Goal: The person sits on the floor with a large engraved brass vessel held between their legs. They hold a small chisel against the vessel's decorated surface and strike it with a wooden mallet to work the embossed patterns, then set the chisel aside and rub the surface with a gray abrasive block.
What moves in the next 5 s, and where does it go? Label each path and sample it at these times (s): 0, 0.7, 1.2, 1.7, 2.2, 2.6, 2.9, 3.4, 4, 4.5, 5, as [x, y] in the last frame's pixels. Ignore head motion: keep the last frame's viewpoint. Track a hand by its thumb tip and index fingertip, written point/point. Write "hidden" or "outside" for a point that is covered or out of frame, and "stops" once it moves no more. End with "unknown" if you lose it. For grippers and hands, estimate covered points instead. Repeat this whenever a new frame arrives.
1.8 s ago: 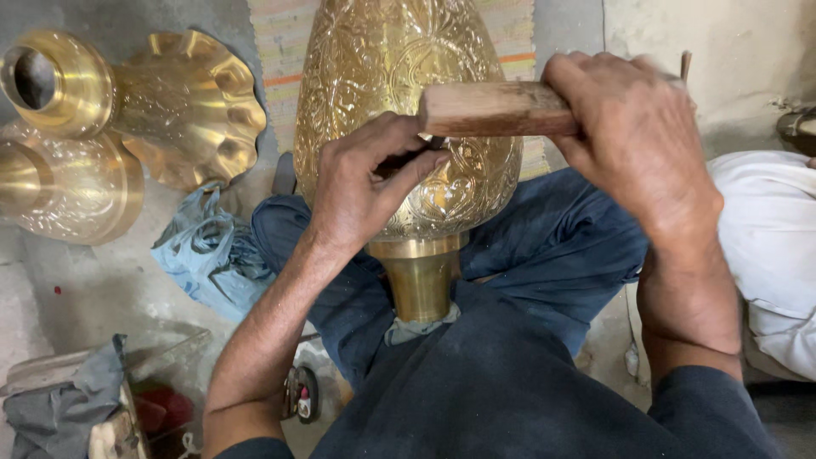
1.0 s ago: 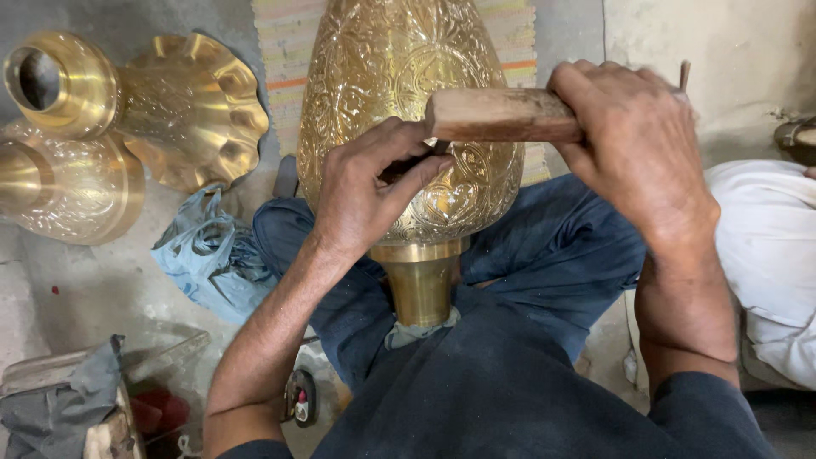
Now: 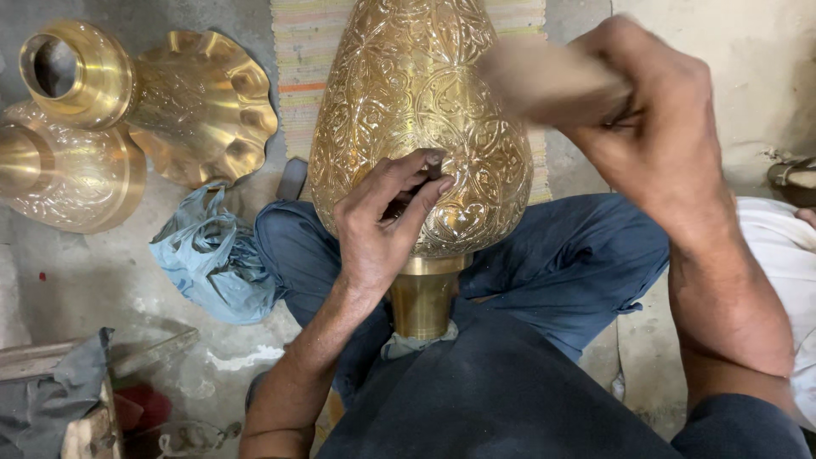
wooden mallet: [580, 87] [543, 130] [542, 133] [552, 121] [577, 99] [540, 150] [563, 126] [550, 138] [551, 158] [568, 143] [541, 119]
small metal chisel: [433, 167] [435, 180] [438, 173] [440, 168] [441, 170] [439, 182] [441, 174] [443, 177] [445, 179] [446, 176] [424, 147]
left hand: [443, 188]/[431, 158] [445, 188]/[436, 163] [446, 189]/[432, 167] [443, 189]/[436, 156] [442, 190]/[434, 162] [443, 193]/[436, 166] [442, 194]/[436, 158] [441, 200]/[436, 166] [438, 199]/[440, 165] [442, 199]/[444, 162] [439, 163]/[420, 135]
right hand: [551, 106]/[565, 74] [547, 138]/[559, 105] [547, 151]/[559, 117] [550, 147]/[557, 113] [553, 164]/[566, 128] [549, 157]/[563, 132] [546, 152]/[559, 123] [547, 168]/[575, 140] [560, 178]/[567, 141] [559, 172]/[574, 143] [547, 124]/[548, 94]

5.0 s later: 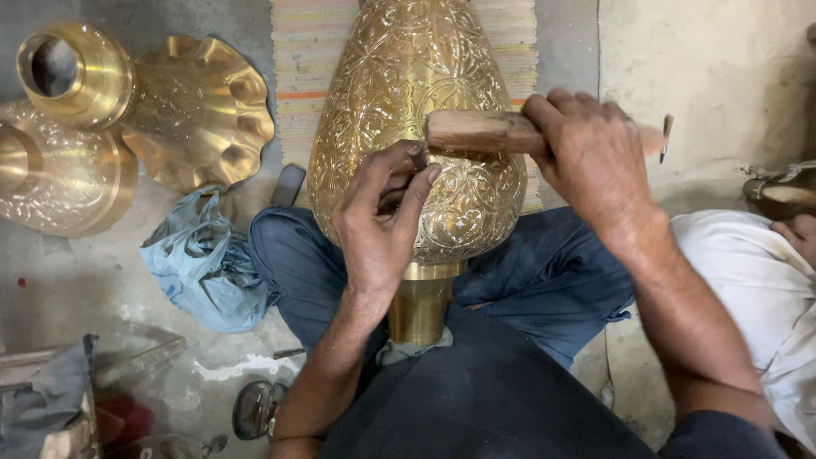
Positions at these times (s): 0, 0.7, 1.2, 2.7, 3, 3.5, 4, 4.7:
wooden mallet: [529, 134] [510, 35] [510, 43] [511, 80] [525, 90] [512, 91] [510, 88] [517, 103]
small metal chisel: [418, 158] [416, 157] [418, 161] [416, 164] [415, 168] [416, 168] [415, 169] [414, 177]
left hand: [433, 174]/[415, 146] [431, 177]/[411, 148] [431, 180]/[409, 148] [428, 183]/[410, 159] [431, 182]/[413, 160] [427, 184]/[412, 164] [429, 187]/[408, 164] [425, 188]/[405, 166]
right hand: [535, 139]/[536, 111] [519, 84]/[514, 39] [510, 88]/[514, 36] [518, 100]/[522, 62] [521, 85]/[528, 63] [518, 100]/[519, 74] [513, 107]/[516, 70] [520, 101]/[520, 75]

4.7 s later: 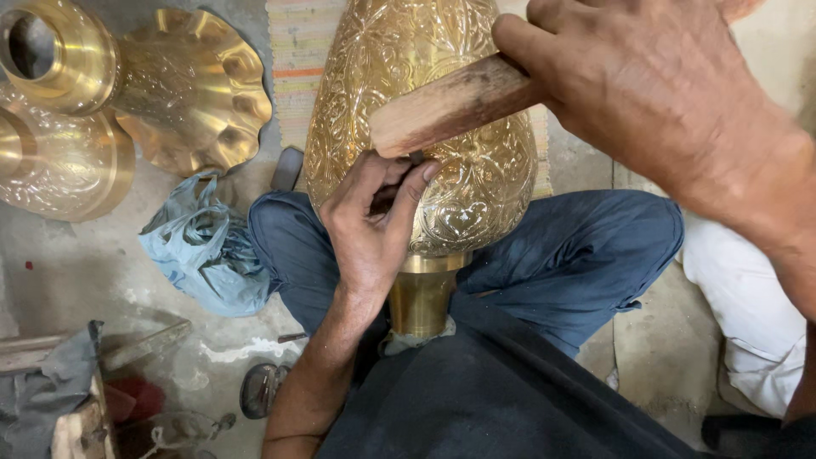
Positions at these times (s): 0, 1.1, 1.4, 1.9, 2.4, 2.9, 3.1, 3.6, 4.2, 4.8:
wooden mallet: [529, 77] [528, 80] [523, 83] [514, 71] [508, 77] [528, 90] [528, 89] [530, 91] [515, 90] [533, 96]
small metal chisel: [417, 158] [415, 161] [413, 161] [410, 161] [409, 162] [411, 174] stops
left hand: [428, 170]/[407, 146] [427, 175]/[408, 151] [427, 176]/[406, 163] [425, 176]/[406, 163] [423, 179]/[404, 158] [423, 181]/[401, 160] [422, 180]/[401, 162] [422, 181]/[404, 170] [423, 185]/[401, 159] [424, 190]/[403, 173]
right hand: [533, 74]/[534, 45] [533, 80]/[530, 49] [530, 83]/[527, 49] [534, 82]/[528, 50] [535, 89]/[528, 52] [531, 95]/[542, 61] [531, 102]/[531, 58] [541, 85]/[532, 54] [533, 104]/[533, 58] [543, 113]/[543, 69]

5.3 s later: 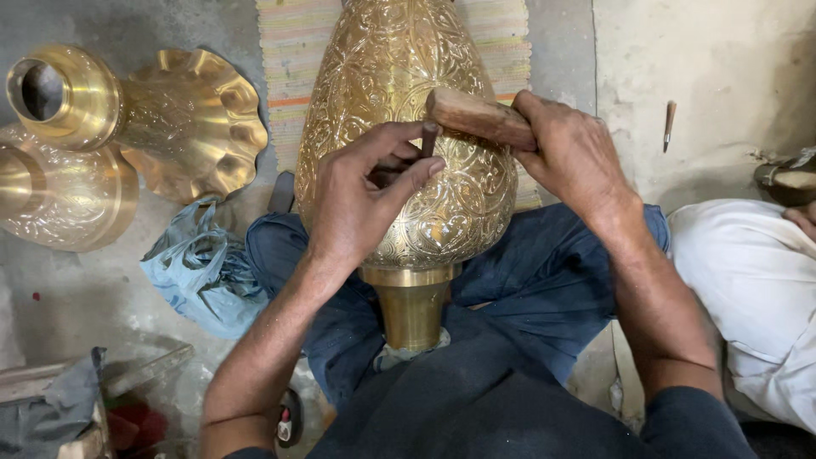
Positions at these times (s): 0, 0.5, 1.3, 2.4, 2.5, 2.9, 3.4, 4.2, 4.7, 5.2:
wooden mallet: [510, 128] [523, 104] [547, 101] [544, 92] [575, 55] [569, 67] [532, 87] [536, 108] [538, 93] [536, 39]
small metal chisel: [428, 140] [419, 159] [430, 160] [428, 155] [427, 152] [427, 152] [430, 153] [423, 151] [422, 145] [424, 141]
left hand: [434, 166]/[427, 131] [430, 179]/[418, 141] [432, 187]/[426, 147] [433, 181]/[424, 146] [431, 179]/[422, 144] [432, 179]/[421, 142] [432, 180]/[423, 148] [431, 181]/[417, 144] [428, 169]/[419, 131] [432, 169]/[422, 129]
right hand: [517, 148]/[526, 119] [524, 121]/[526, 81] [536, 115]/[561, 98] [553, 100]/[558, 68] [565, 73]/[580, 49] [526, 115]/[549, 86] [523, 126]/[544, 87] [522, 107]/[555, 95] [534, 108]/[541, 73] [523, 69]/[531, 28]

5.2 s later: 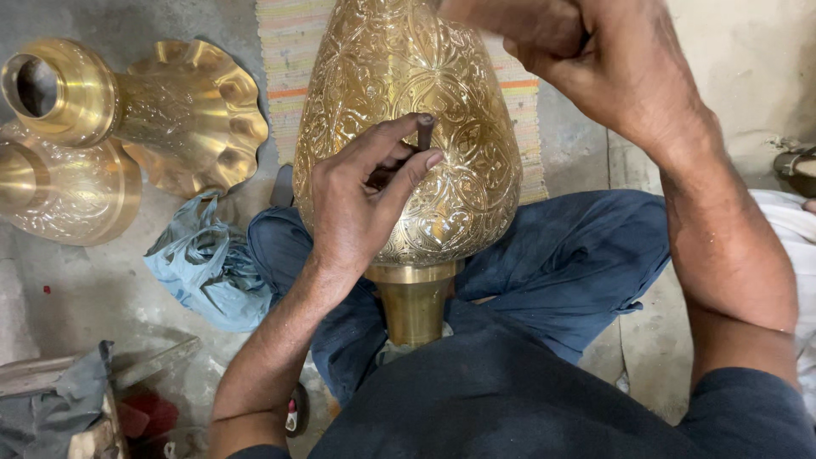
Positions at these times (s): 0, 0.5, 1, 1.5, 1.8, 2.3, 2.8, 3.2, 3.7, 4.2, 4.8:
wooden mallet: [542, 23] [529, 29] [534, 29] [521, 87] [524, 40] [522, 88] [524, 92] [528, 57] [547, 41] [528, 86] [581, 35]
right hand: [529, 55]/[536, 11] [513, 77]/[517, 48] [511, 81]/[537, 64] [529, 98]/[530, 63] [533, 86]/[537, 53] [521, 95]/[534, 71] [533, 103]/[531, 67] [528, 93]/[543, 64] [532, 91]/[543, 57] [530, 102]/[545, 69] [546, 62]/[552, 35]

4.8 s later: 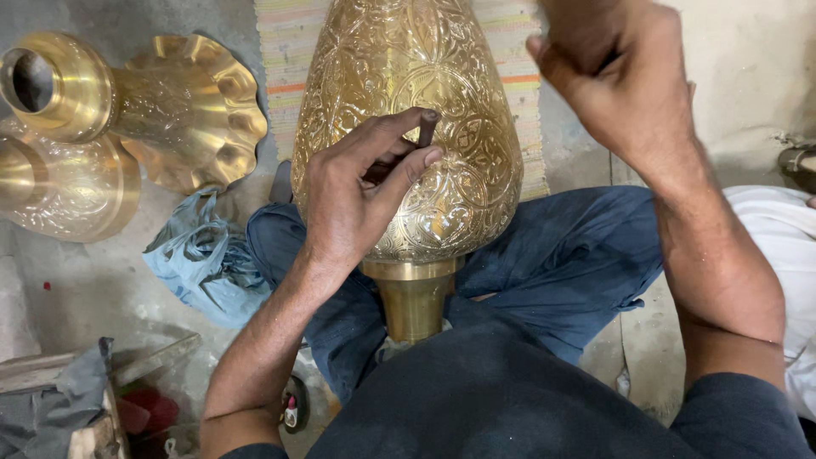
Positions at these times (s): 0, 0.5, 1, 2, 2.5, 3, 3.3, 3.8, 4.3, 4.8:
wooden mallet: [584, 28] [590, 44] [554, 52] [533, 101] [539, 92] [545, 116] [549, 96] [550, 88] [553, 79] [549, 117]
small metal chisel: [427, 130] [428, 131] [432, 135] [436, 122] [436, 134] [443, 149] [447, 141] stops
left hand: [434, 159]/[422, 116] [435, 159]/[423, 121] [437, 161]/[427, 123] [442, 146]/[429, 105] [437, 168]/[434, 128] [445, 171]/[445, 132] stops
right hand: [547, 56]/[554, 29] [535, 101]/[544, 68] [526, 99]/[544, 45] [529, 115]/[535, 87] [534, 111]/[539, 75] [545, 128]/[550, 96] [546, 128]/[560, 107] [546, 127]/[562, 109] [544, 131]/[567, 104] [539, 134]/[563, 120]

